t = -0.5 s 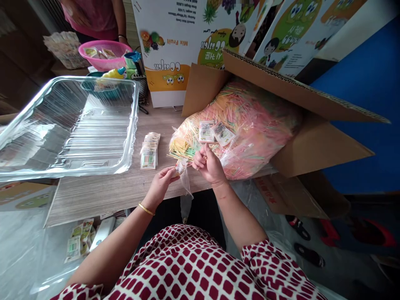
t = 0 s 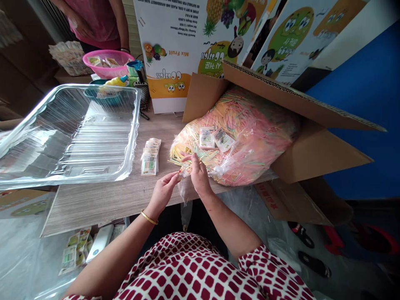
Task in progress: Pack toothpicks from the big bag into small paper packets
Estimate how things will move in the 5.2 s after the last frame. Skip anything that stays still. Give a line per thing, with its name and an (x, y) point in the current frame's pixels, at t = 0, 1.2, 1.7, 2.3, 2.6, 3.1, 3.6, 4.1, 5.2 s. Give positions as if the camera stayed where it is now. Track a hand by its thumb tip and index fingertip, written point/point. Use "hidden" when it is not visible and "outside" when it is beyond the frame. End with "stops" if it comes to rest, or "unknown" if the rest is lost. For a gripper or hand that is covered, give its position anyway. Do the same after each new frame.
small printed paper packet: (184, 169) (176, 166) (167, 165) (176, 167) (177, 167) (179, 169) (184, 169) (182, 169) (177, 171)
small bunch of colored toothpicks: (191, 161) (193, 168) (194, 164) (196, 159) (194, 160) (183, 166) (191, 161) (188, 162) hidden
left hand: (180, 174)/(184, 172) (172, 168)/(176, 167) (163, 168)/(166, 168) (171, 170)/(175, 169) (174, 170)/(177, 169) (177, 172)/(180, 170) (179, 172)/(182, 169) (178, 169)/(181, 169) (177, 175)/(181, 171)
right hand: (195, 154)/(182, 162) (193, 162)/(188, 163) unknown

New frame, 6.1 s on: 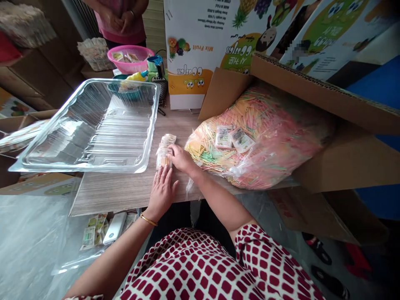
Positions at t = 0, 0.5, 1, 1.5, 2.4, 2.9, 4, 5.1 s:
small printed paper packet: hidden hidden hidden (206, 169) (189, 180) (184, 174) (189, 165) (197, 164)
small bunch of yellow toothpicks: hidden hidden hidden hidden hidden (192, 149) hidden (215, 151)
left hand: (177, 182)/(174, 169) (180, 182)/(177, 170) (185, 182)/(187, 173) (189, 168)/(197, 169) (187, 177)/(190, 176) (182, 172)/(186, 171) (188, 165)/(191, 167) (193, 168)/(195, 166)
right hand: (167, 154)/(167, 152) (239, 135)/(235, 137) (224, 145)/(223, 146) (203, 163)/(203, 165) (193, 147)/(195, 142) (196, 147)/(196, 143) unknown

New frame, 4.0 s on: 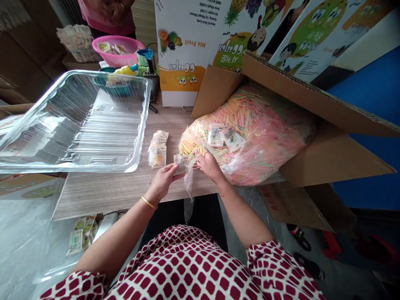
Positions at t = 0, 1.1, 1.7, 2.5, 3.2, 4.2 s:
small printed paper packet: (181, 163) (190, 162) (191, 162) (186, 170) (187, 168) (189, 168)
small bunch of yellow toothpicks: hidden (207, 149) (199, 155) (189, 160) (190, 162) hidden
left hand: (180, 164)/(183, 165) (185, 166)/(188, 165) (185, 165)/(189, 164) (186, 171)/(189, 170) (187, 176)/(190, 167) (184, 175)/(189, 167)

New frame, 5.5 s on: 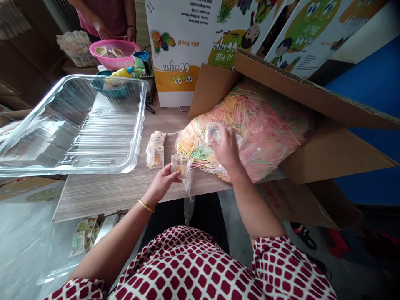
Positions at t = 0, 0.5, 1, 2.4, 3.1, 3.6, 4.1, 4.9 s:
small printed paper packet: (179, 167) (153, 158) (157, 159) stops
small bunch of yellow toothpicks: hidden hidden (185, 151) (182, 150) (182, 153) (187, 168) (246, 132) hidden
left hand: (183, 171)/(183, 168) (163, 181)/(162, 169) (171, 182)/(167, 169) (183, 174)/(181, 162) (176, 147)/(182, 142) (179, 156)/(185, 150) (185, 171)/(189, 168) (183, 172)/(187, 170)
right hand: (209, 138)/(215, 126) (159, 154)/(158, 151) (191, 158)/(187, 157) (184, 150)/(185, 145) (181, 156)/(185, 163) (178, 164)/(182, 172) (234, 130)/(235, 136) (219, 143)/(217, 141)

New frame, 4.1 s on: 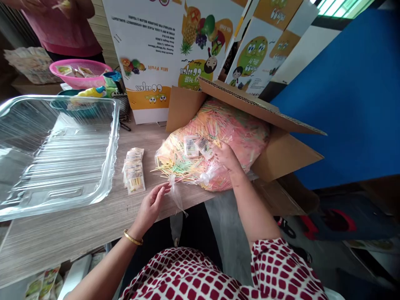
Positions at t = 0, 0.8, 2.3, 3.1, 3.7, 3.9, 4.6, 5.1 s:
small printed paper packet: hidden (195, 148) (164, 182) (166, 184) (167, 184) (168, 183) (167, 181) (161, 185)
small bunch of yellow toothpicks: (217, 144) hidden (174, 183) (173, 186) (181, 174) (175, 177) (170, 179) hidden
right hand: (207, 143)/(209, 148) (197, 156)/(195, 154) (169, 184)/(171, 177) (166, 190)/(165, 186) (187, 156)/(184, 171) (181, 160)/(174, 174) (169, 166)/(156, 170) (164, 174)/(161, 171)

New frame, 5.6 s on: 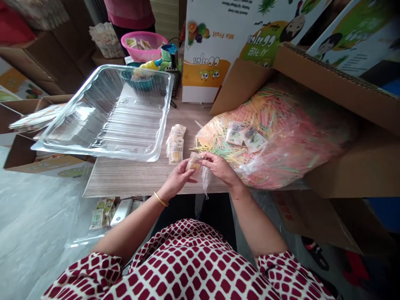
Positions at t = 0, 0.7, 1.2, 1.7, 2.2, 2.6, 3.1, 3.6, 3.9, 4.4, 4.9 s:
small printed paper packet: (194, 163) (174, 152) stops
small printed paper packet: hidden hidden (238, 131) (239, 134) (182, 167) (195, 175) (190, 178) (195, 172) (189, 176) stops
left hand: (195, 169)/(193, 161) (186, 177)/(184, 162) (187, 179)/(188, 170) (200, 169)/(204, 168) (183, 162)/(192, 163) (189, 167)/(190, 168) (199, 177)/(197, 178) (193, 171)/(198, 171) (191, 173)/(191, 172) (190, 171)/(189, 177) (190, 172)/(189, 178)
right hand: (198, 161)/(195, 160) (208, 151)/(206, 153) (231, 142)/(231, 140) (243, 137)/(239, 139) (192, 167)/(192, 169) (190, 169)/(189, 172) (193, 166)/(193, 169) (202, 160)/(201, 163) (213, 153)/(212, 156) (196, 147)/(194, 145) (197, 145)/(200, 142)

